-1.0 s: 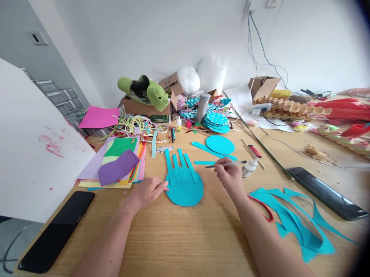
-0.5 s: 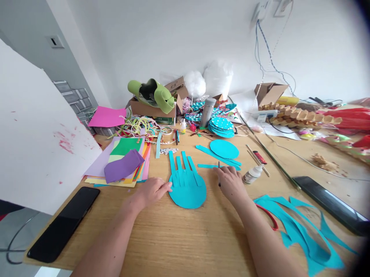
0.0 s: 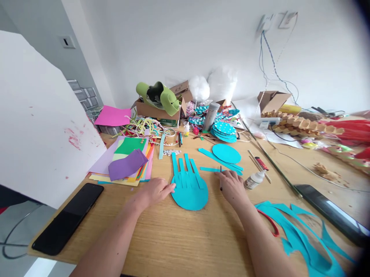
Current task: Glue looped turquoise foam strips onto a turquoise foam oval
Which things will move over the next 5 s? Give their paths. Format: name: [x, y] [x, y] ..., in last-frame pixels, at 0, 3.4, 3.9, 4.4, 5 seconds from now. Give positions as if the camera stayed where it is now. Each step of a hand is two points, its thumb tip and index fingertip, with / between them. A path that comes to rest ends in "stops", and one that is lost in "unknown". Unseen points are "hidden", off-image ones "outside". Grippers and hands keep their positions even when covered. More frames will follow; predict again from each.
white glue bottle: [254, 180] [254, 180] [254, 180] [259, 177] [225, 181]
turquoise foam strip: [196, 174] [203, 151] [214, 200] stops
right hand: [225, 182]/[217, 175] [199, 145]/[206, 149] [219, 181]/[220, 185] [247, 174]/[252, 175] [217, 181]/[216, 179]

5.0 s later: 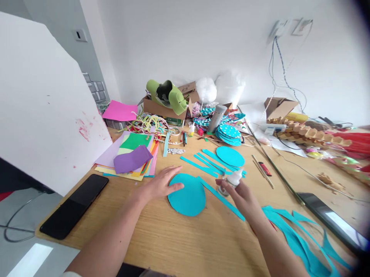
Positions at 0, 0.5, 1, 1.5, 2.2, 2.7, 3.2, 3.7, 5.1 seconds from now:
white glue bottle: [230, 182] [214, 172] [210, 164] [215, 167] [207, 170] [199, 175] stops
left hand: [183, 185]/[183, 168] [180, 201]/[181, 167] [179, 179]/[177, 181] [178, 179]/[178, 180] [180, 189]/[182, 188] [181, 203]/[183, 197] stops
right hand: [222, 181]/[221, 179] [220, 172]/[217, 171] [211, 166]/[214, 161] [218, 165]/[218, 169] [203, 170]/[205, 173] [192, 178]/[196, 176] stops

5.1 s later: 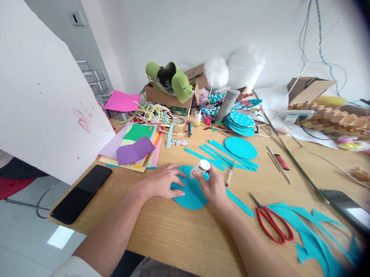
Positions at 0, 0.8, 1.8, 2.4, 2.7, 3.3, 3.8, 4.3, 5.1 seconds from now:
right hand: [195, 171]/[199, 171] [196, 171]/[199, 171] [204, 167]/[205, 170] [195, 179]/[198, 177] [195, 179]/[198, 177] [194, 182]/[198, 179] [193, 183]/[197, 180] [205, 171]/[206, 170] [193, 183]/[197, 179]

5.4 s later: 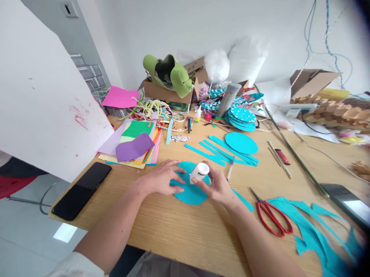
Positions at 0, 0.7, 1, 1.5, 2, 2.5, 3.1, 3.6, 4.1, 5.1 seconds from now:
white glue bottle: [199, 172] [200, 172] [199, 172] [199, 172] [212, 163] [217, 157] [171, 156] [167, 149] [169, 149] [165, 151]
pale wooden stick: [280, 159] [280, 159] [280, 159] [280, 159] [280, 159] [280, 159] [280, 159] hidden hidden [218, 146]
left hand: [182, 191]/[186, 187] [182, 191]/[186, 187] [182, 191]/[186, 187] [182, 191]/[186, 187] [181, 192]/[185, 187] [188, 181]/[190, 166] [177, 162]/[179, 150] [170, 152]/[171, 147] [171, 153]/[172, 149] [170, 154]/[160, 140]
right hand: [193, 180]/[197, 174] [193, 179]/[197, 175] [193, 179]/[197, 176] [193, 180]/[197, 176] [212, 164]/[209, 161] [219, 159]/[216, 155] [181, 156]/[172, 156] [263, 152]/[258, 153] unknown

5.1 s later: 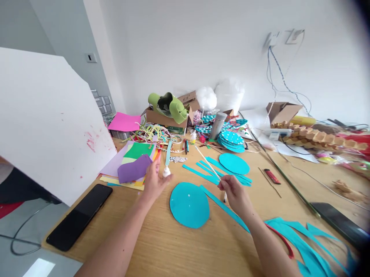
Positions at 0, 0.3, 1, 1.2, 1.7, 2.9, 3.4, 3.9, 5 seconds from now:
pale wooden stick: [212, 167] [201, 178] [199, 182] [199, 183] [201, 186] [201, 205] [238, 198] [226, 187] [198, 180]
left hand: [170, 175]/[161, 161] [172, 177]/[170, 165] [175, 178]/[179, 180] [175, 178]/[177, 182] [178, 182]/[176, 186] [187, 190]/[184, 194] [189, 276]/[181, 270] outside [175, 210]/[185, 216]
right hand: [222, 180]/[221, 184] [221, 188]/[218, 189] [223, 187]/[220, 189] [224, 186]/[222, 188] [225, 186]/[226, 185] [208, 208]/[203, 208] [234, 188]/[227, 182] [217, 189]/[211, 194] [195, 183]/[194, 189]

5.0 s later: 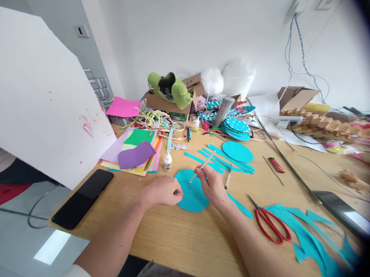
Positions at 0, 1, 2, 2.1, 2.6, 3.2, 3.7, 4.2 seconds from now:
pale wooden stick: [202, 166] [201, 167] [225, 165] [225, 165] [215, 168] [214, 169] [213, 168] [208, 171]
right hand: [197, 169]/[196, 176] [196, 170]/[196, 177] [218, 167]/[212, 172] [218, 167]/[212, 173] [209, 171]/[206, 178] [208, 171]/[206, 178] [208, 171]/[206, 178] [201, 173]/[198, 179]

